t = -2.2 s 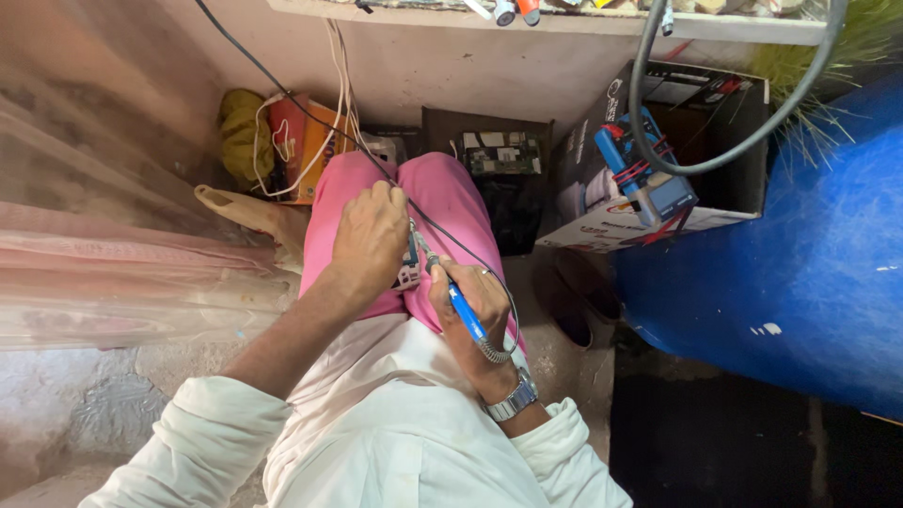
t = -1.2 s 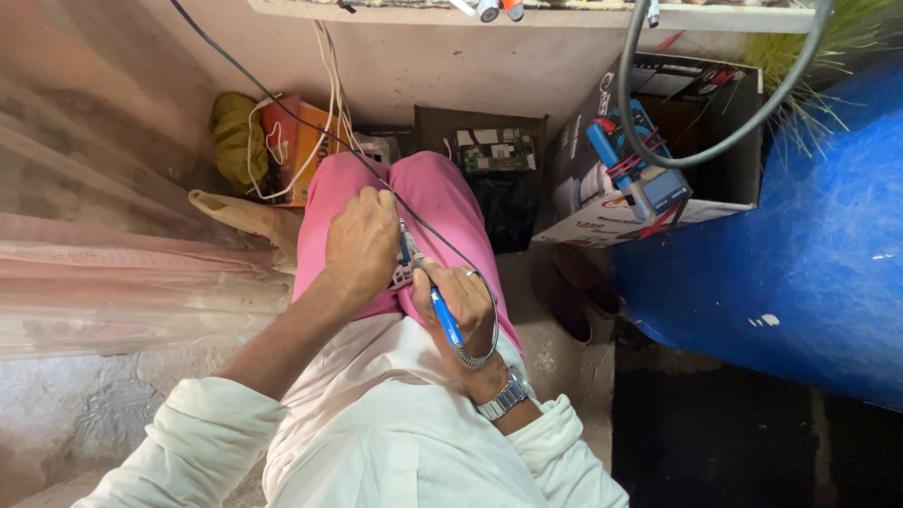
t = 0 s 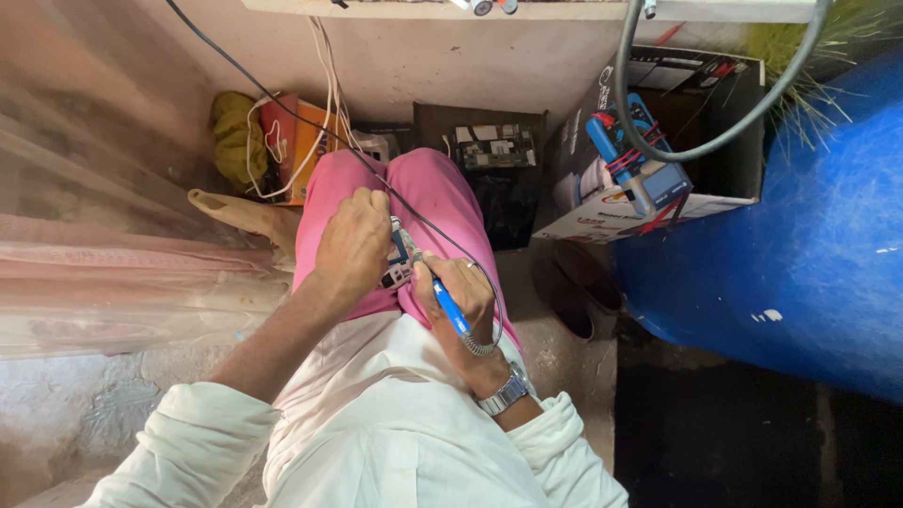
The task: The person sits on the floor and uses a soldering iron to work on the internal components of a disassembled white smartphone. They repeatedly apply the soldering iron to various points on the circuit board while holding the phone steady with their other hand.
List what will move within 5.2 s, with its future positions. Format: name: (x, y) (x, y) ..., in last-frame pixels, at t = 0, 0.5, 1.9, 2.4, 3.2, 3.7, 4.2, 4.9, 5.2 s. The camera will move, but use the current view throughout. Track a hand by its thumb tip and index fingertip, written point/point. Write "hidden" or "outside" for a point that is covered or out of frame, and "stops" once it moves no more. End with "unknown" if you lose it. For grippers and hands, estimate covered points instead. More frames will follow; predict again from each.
blue-handled soldering iron: (437, 284) (439, 282) (440, 281) (469, 275) (441, 282) (427, 286) (431, 285) (434, 284) (478, 283)
left hand: (386, 246)/(380, 215) (385, 244)/(380, 216) (376, 231)/(378, 213) (392, 241)/(379, 211) (387, 240)/(380, 203) (388, 238)/(379, 207) (390, 242)/(376, 215) (388, 243)/(378, 214) (378, 237)/(364, 190)
right hand: (419, 268)/(417, 265) (421, 268)/(419, 263) (422, 267)/(419, 263) (449, 255)/(453, 254) (422, 268)/(426, 260) (410, 270)/(419, 260) (415, 269)/(421, 263) (415, 265)/(420, 261) (448, 267)/(464, 244)

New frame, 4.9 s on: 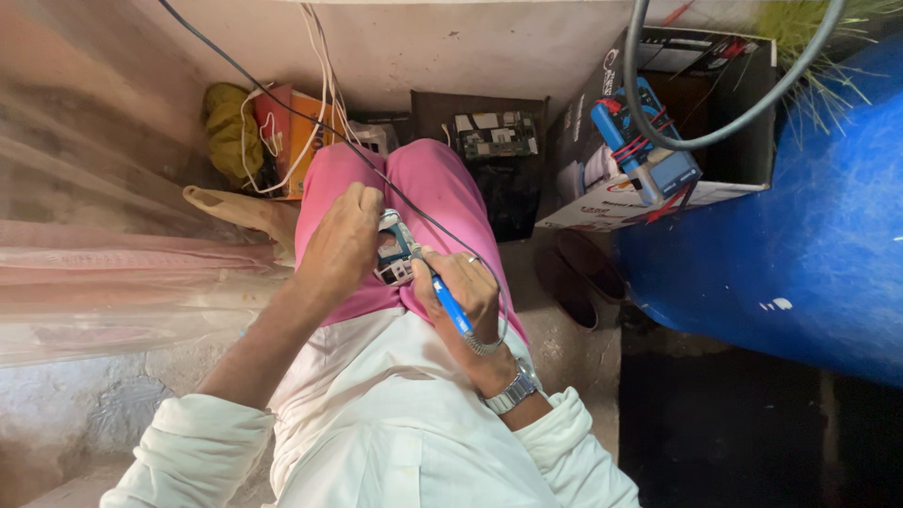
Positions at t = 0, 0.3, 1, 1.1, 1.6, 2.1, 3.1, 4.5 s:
disassembled white smartphone: (392, 247) (387, 244) (389, 260) (395, 270) (388, 275) (424, 259) (437, 271) (425, 294)
blue-handled soldering iron: (436, 281) (482, 280) (462, 245) (459, 245) (436, 273) (464, 272) (508, 292) (564, 279)
left hand: (388, 238)/(378, 208) (377, 232)/(363, 184) (372, 253)/(361, 240) (384, 263)/(379, 258) (421, 312)/(396, 267) (439, 314)/(432, 269) (431, 325)/(447, 286) (414, 367)/(430, 312)
right hand: (417, 262)/(422, 258) (451, 264)/(467, 240) (402, 301)/(445, 230) (404, 311)/(445, 230) (392, 307)/(411, 263) (423, 303)/(448, 258) (483, 313)/(494, 275) (553, 283)/(548, 265)

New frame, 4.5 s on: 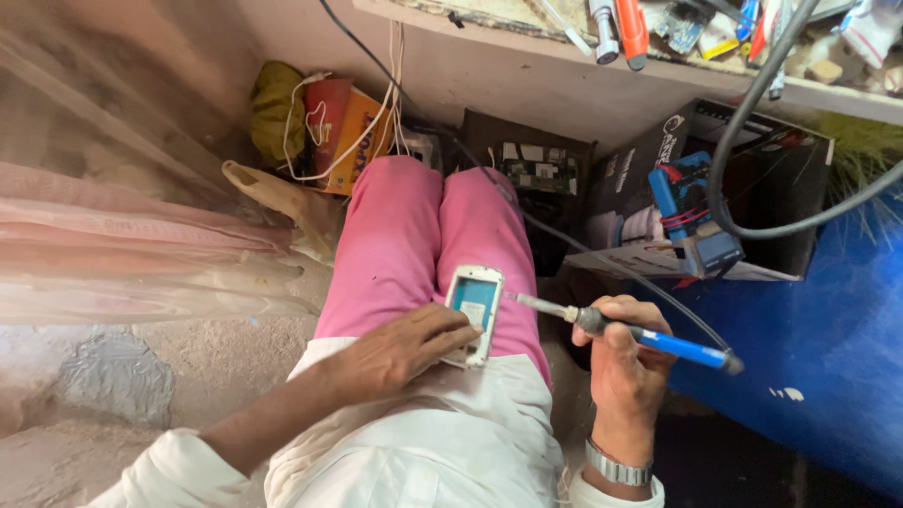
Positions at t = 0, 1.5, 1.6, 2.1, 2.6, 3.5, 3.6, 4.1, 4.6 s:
disassembled white smartphone: (471, 315) (423, 297) (425, 297) (438, 297) (444, 299) (460, 302) (460, 304) (452, 285) (452, 265)
blue-handled soldering iron: (624, 329) (476, 319) (477, 322) (490, 327) (497, 326) (545, 307) (547, 304) (509, 301) (497, 287)
left hand: (448, 384)/(475, 333) (422, 323)/(408, 262) (413, 318)/(406, 262) (411, 306)/(422, 299) (408, 301)/(419, 289) (454, 348)/(474, 320) (433, 367)/(458, 318) (451, 255)/(442, 223) (459, 252)/(451, 215)
right hand: (614, 330)/(607, 311) (446, 344)/(475, 288) (447, 339)/(475, 289) (460, 325)/(483, 292) (469, 322)/(489, 287) (509, 352)/(542, 269) (504, 337)/(542, 269) (476, 307)/(498, 276) (468, 290)/(486, 264)

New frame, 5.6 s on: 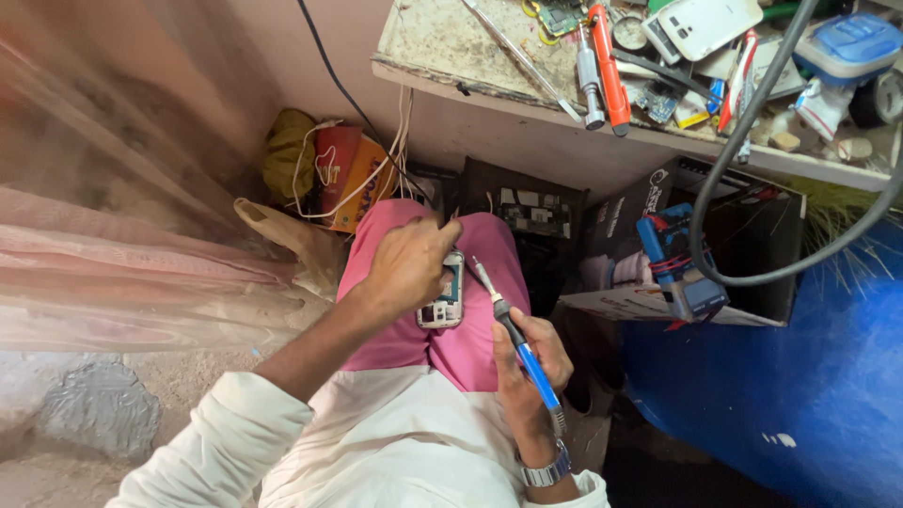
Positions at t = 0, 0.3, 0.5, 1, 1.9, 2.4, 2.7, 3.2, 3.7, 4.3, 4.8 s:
blue-handled soldering iron: (518, 339) (503, 343) (501, 342) (495, 340) (502, 344) (523, 351) (514, 348) (509, 350) (505, 359) (500, 325) (471, 294)
right hand: (498, 325)/(516, 310) (487, 325)/(500, 320) (486, 325)/(497, 319) (480, 318)/(492, 317) (491, 322)/(501, 319) (510, 329)/(519, 324) (499, 327)/(509, 321) (494, 332)/(507, 326) (490, 339)/(502, 334) (470, 313)/(485, 292) (455, 293)/(460, 272)

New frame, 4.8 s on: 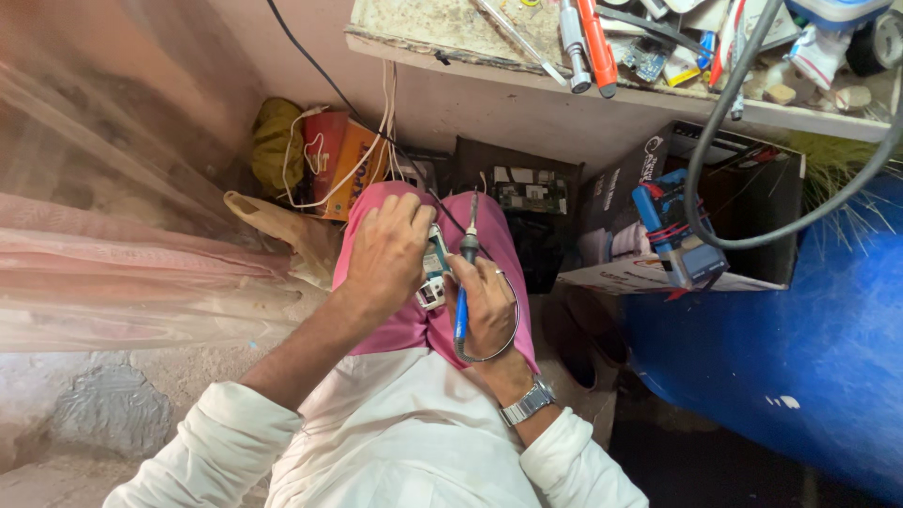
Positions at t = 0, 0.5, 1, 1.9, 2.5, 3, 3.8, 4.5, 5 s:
blue-handled soldering iron: (464, 277) (463, 275) (462, 273) (502, 329) (482, 333) (477, 329) (476, 328) (467, 337) (466, 338)
right hand: (448, 276)/(452, 254) (443, 274)/(452, 248) (446, 274)/(450, 247) (487, 318)/(499, 286) (473, 317)/(471, 293) (468, 314)/(468, 291) (466, 314)/(467, 291) (459, 314)/(463, 296) (457, 316)/(461, 293)

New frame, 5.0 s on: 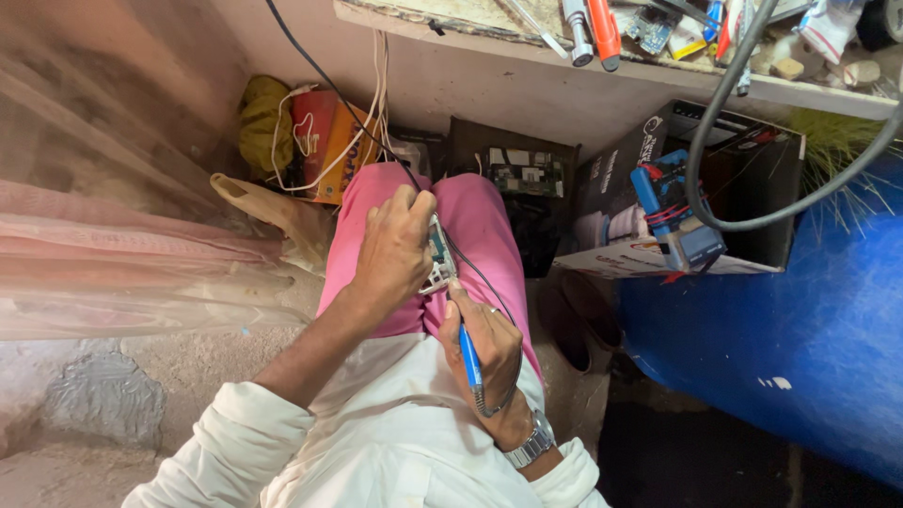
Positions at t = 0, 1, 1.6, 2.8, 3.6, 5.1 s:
disassembled white smartphone: (437, 255) (435, 248) (423, 263) stops
blue-handled soldering iron: (461, 326) (499, 311) (478, 319) (468, 324) (460, 325) (456, 325)

